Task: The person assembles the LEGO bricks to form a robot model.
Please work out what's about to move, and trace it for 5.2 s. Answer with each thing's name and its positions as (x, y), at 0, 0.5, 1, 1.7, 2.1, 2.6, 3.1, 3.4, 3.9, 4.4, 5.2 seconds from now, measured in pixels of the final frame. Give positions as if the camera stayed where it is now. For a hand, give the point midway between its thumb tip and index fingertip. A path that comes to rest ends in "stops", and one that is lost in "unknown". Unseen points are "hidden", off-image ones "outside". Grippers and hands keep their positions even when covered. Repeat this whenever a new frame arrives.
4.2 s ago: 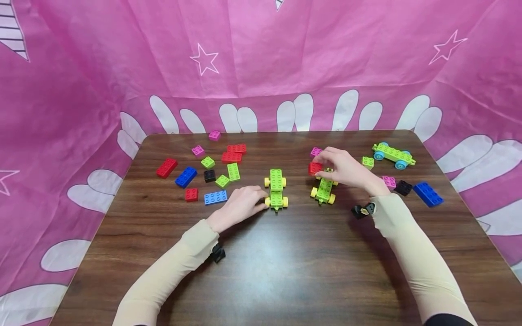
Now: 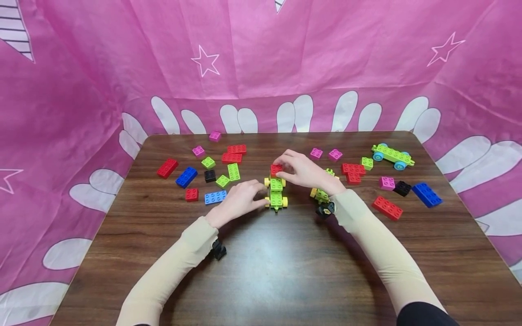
left hand: (273, 198) (278, 182) stops

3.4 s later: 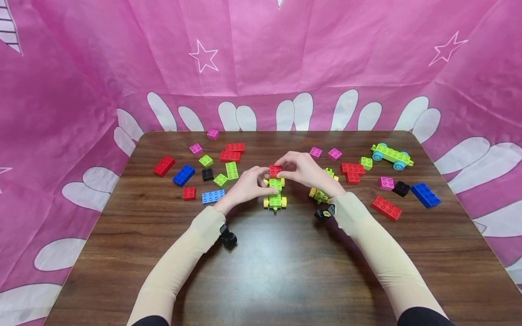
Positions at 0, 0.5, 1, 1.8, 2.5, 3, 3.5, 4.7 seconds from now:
right hand: (282, 171) (280, 171) (282, 171) (282, 171) (284, 171) (284, 171) (285, 172) (319, 175)

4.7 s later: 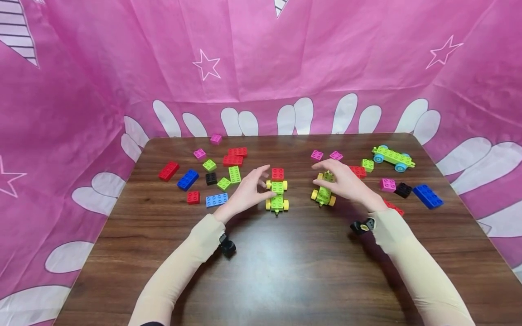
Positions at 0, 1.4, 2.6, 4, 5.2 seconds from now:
small red square brick: (278, 174) (279, 167) (275, 148) (272, 140) (272, 140)
green yellow-wheeled car base with green brick: (277, 196) (275, 186) (273, 168) (273, 159) (273, 159)
green yellow-wheeled car base: (325, 192) (325, 190) (307, 196) (289, 197) (285, 196)
left hand: (278, 182) (282, 174) (278, 155) (280, 174) (283, 197)
right hand: (319, 177) (338, 191) (320, 197) (300, 198) (299, 193)

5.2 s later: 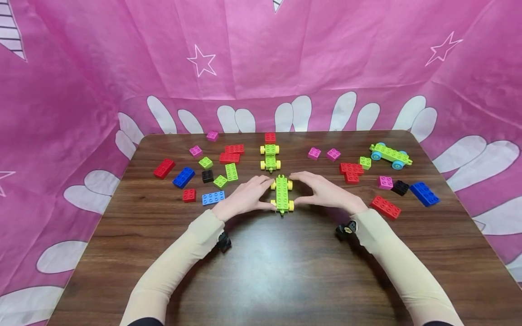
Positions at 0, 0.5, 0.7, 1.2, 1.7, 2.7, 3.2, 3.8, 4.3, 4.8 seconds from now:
small pink square brick: (314, 153) (314, 153) (313, 154) (312, 164) (312, 171) (310, 177) (303, 177) (298, 180) (290, 181) (287, 182)
right hand: (297, 191) (315, 166) (319, 162) (318, 170) (316, 175) (315, 177) (310, 178) (304, 181) (297, 184) (294, 184)

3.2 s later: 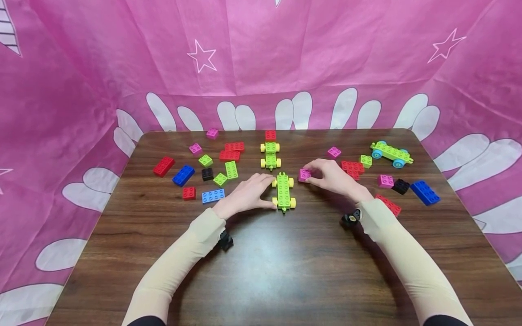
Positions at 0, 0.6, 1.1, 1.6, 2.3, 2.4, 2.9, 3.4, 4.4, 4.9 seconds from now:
small pink square brick: (304, 176) (299, 178) (291, 180) (288, 180) (285, 181) stops
right hand: (311, 176) (305, 179) (298, 182) (294, 182) (291, 182) (290, 183) (288, 184) (287, 184) (292, 183) (292, 183)

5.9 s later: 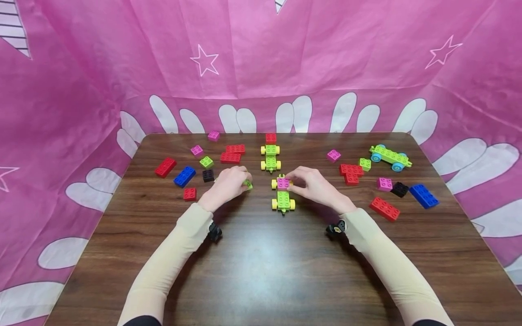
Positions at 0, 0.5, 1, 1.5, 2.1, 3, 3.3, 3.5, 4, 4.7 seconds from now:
long lime green brick: (247, 184) (250, 183) (252, 184) (256, 180) (272, 180) (283, 181) stops
left hand: (253, 186) (254, 182) (257, 186) (262, 180) (279, 181) (289, 182) stops
right hand: (292, 185) (293, 185) (295, 189) (296, 193) stops

